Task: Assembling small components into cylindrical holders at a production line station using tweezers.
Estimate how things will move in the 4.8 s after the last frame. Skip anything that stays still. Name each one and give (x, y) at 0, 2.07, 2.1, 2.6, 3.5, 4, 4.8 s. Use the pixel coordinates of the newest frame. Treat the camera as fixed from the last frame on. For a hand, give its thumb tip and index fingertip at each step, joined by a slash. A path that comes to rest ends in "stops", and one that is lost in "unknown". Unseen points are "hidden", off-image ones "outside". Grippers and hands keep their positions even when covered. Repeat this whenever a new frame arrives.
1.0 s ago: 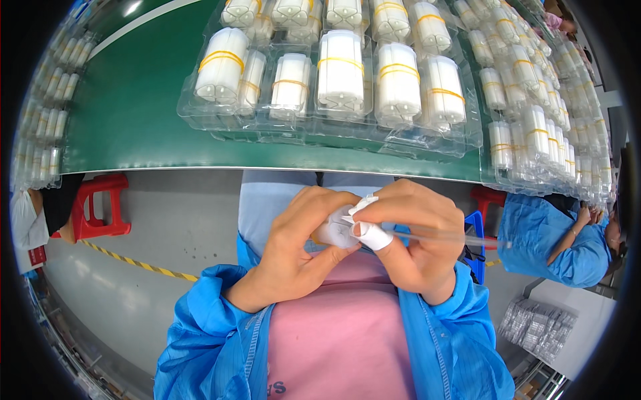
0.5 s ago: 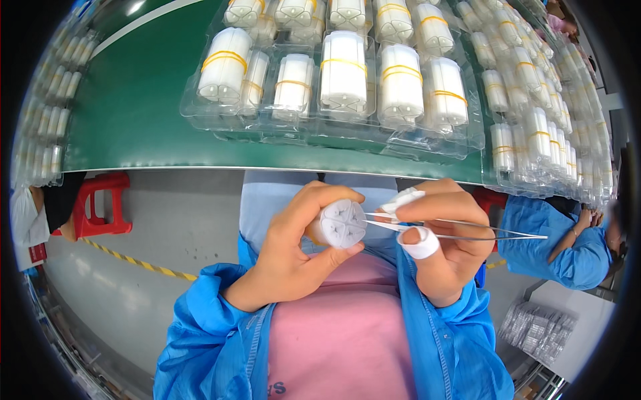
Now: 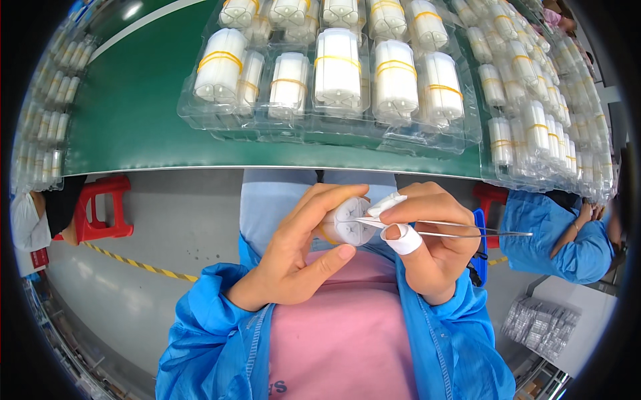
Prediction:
white cylindrical bundle with yellow rubber band: (348, 221) (351, 221) (351, 221) (347, 222) (345, 223) (349, 225) (352, 237)
left hand: (354, 250)/(362, 190) (367, 253)/(360, 190) (366, 252)/(359, 190) (367, 250)/(359, 192) (357, 247)/(354, 194) (361, 254)/(365, 198) (366, 273)/(372, 210)
right hand: (380, 232)/(386, 212) (399, 234)/(408, 204) (402, 234)/(410, 204) (402, 233)/(412, 197) (384, 243)/(391, 226) (390, 243)/(394, 227) (388, 244)/(387, 225)

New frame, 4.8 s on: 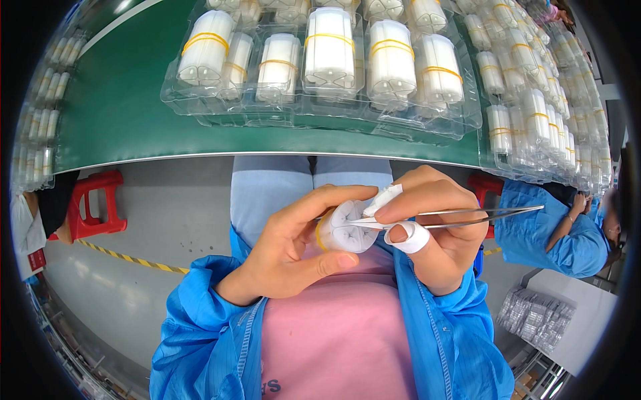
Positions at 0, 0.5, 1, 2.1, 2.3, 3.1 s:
white cylindrical bundle with yellow rubber band: (347, 227) (347, 231) (346, 232) (337, 204) (338, 204) (338, 210)
left hand: (361, 264)/(367, 197) (355, 268)/(364, 202) (354, 267)/(366, 203) (352, 230)/(347, 168) (354, 230)/(348, 169) (357, 240)/(355, 178)
right hand: (385, 234)/(384, 213) (381, 230)/(379, 210) (379, 230)/(377, 212) (375, 219)/(383, 195) (376, 219)/(379, 196) (379, 225)/(380, 205)

